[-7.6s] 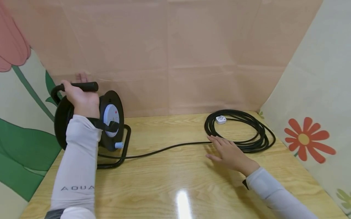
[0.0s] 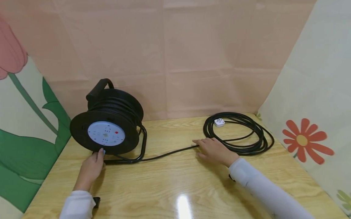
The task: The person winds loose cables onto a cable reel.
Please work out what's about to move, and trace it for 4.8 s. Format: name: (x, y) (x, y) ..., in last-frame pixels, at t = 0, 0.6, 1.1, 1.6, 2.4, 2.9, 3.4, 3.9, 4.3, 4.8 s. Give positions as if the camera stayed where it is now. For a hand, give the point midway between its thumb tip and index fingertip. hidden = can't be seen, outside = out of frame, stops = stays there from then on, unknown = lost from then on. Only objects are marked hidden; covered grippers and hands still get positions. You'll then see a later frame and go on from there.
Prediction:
left hand: (111, 155) (115, 156) (116, 155) (115, 155) (109, 153) (102, 150) (94, 146) (86, 140) (84, 137) (84, 130)
right hand: (204, 147) (211, 148) (220, 147) (228, 152) (227, 146) (226, 143) (230, 130) (226, 135) (220, 127) (216, 131)

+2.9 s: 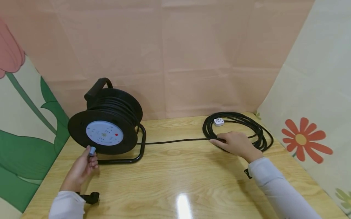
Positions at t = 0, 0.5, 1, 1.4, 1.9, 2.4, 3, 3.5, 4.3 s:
left hand: (101, 150) (93, 146) (84, 139) (83, 137) (82, 129) (86, 122) (97, 117) (114, 118) (137, 131)
right hand: (225, 143) (229, 129) (225, 135) (220, 126) (215, 131) (208, 135) (203, 135) (198, 137) (189, 137)

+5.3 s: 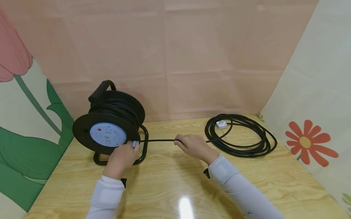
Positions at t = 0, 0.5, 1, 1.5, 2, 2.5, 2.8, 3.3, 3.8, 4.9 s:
left hand: (145, 145) (143, 148) (135, 160) (132, 157) (121, 157) (119, 157) (118, 157) (115, 157) (105, 154) (93, 141)
right hand: (184, 143) (186, 146) (188, 147) (187, 148) (187, 149) (201, 145) (219, 137) (234, 130) (230, 130) (221, 131)

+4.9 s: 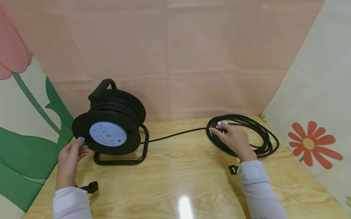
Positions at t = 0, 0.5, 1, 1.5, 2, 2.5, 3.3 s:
left hand: (92, 141) (87, 136) (86, 131) (85, 127) (87, 124) (91, 123) unknown
right hand: (223, 131) (223, 135) (227, 137) (227, 134) (223, 133) (220, 135) unknown

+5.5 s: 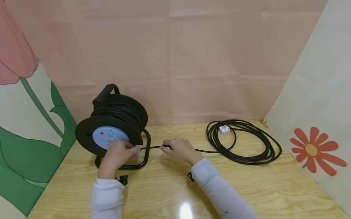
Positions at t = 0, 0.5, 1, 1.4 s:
left hand: (148, 150) (144, 158) (143, 159) unknown
right hand: (170, 149) (171, 150) (207, 139) unknown

